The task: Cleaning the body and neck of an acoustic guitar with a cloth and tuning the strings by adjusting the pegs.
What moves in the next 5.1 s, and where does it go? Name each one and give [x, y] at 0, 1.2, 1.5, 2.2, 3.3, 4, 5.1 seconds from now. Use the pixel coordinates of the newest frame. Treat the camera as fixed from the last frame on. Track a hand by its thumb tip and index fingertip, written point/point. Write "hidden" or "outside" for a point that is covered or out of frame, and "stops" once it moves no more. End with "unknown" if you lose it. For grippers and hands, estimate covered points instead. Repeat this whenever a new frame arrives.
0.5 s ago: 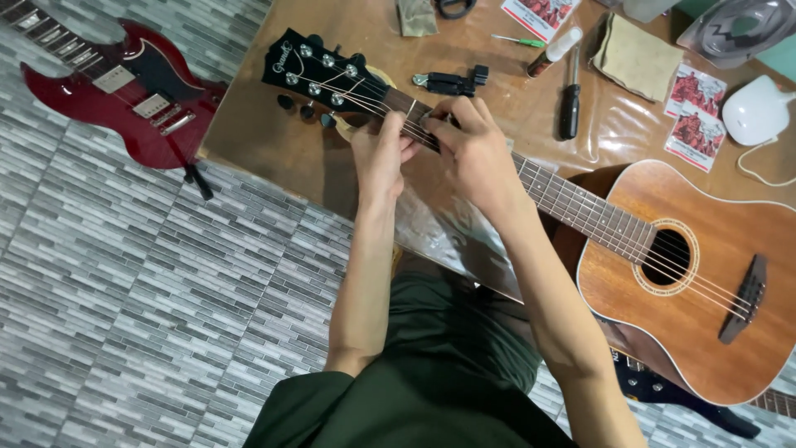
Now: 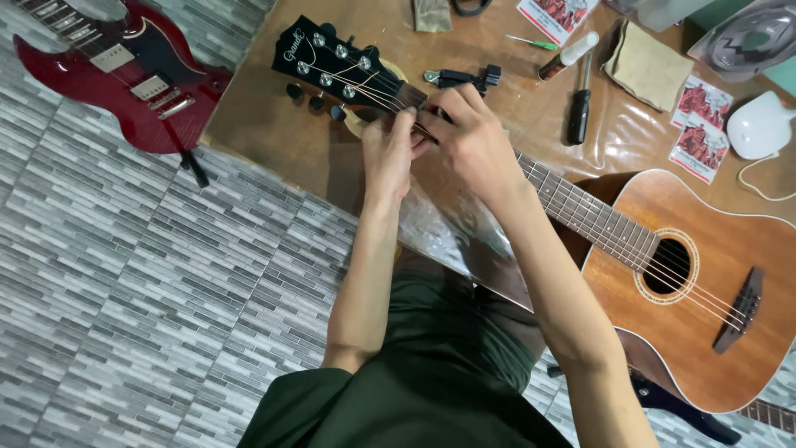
grey-green cleaning cloth: hidden hidden [542, 177] [572, 191] [603, 229] [674, 319] [542, 267]
left hand: [420, 101]/[418, 109] [397, 95]/[411, 104] [431, 108]/[443, 101] [535, 165]/[544, 157] [543, 174]/[536, 167] [468, 185]/[474, 170] [472, 184]/[470, 174]
right hand: [432, 124]/[428, 124] [402, 98]/[401, 93] [497, 174]/[493, 157] [561, 208]/[559, 188] [594, 253]/[596, 237] [655, 292]/[664, 282] [516, 266]/[528, 251]

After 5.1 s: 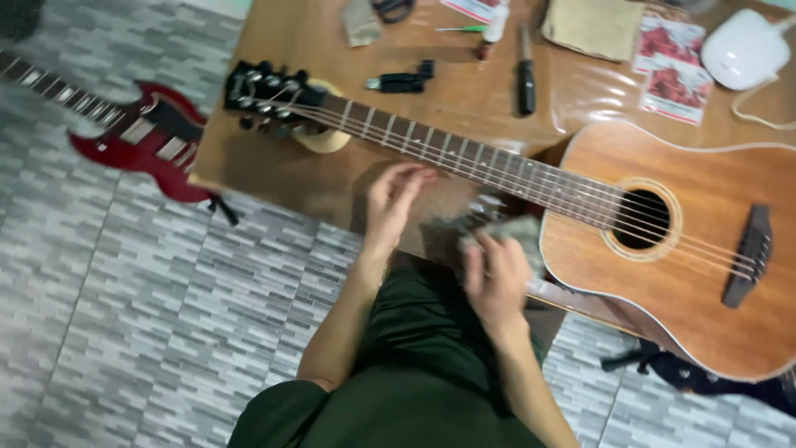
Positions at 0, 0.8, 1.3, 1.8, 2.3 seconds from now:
grey-green cleaning cloth: [507, 244] [434, 212] stops
roll of masking tape: [318, 117] [316, 118] [341, 112] [350, 115] [350, 115]
left hand: [418, 174]/[418, 166] [320, 147]/[280, 128] [367, 138]/[320, 119] [311, 153]/[299, 144] [289, 135]/[277, 126]
right hand: [472, 245]/[479, 229] [532, 289]/[615, 224] [536, 280]/[597, 224] [558, 258]/[606, 225] [576, 259]/[601, 241]

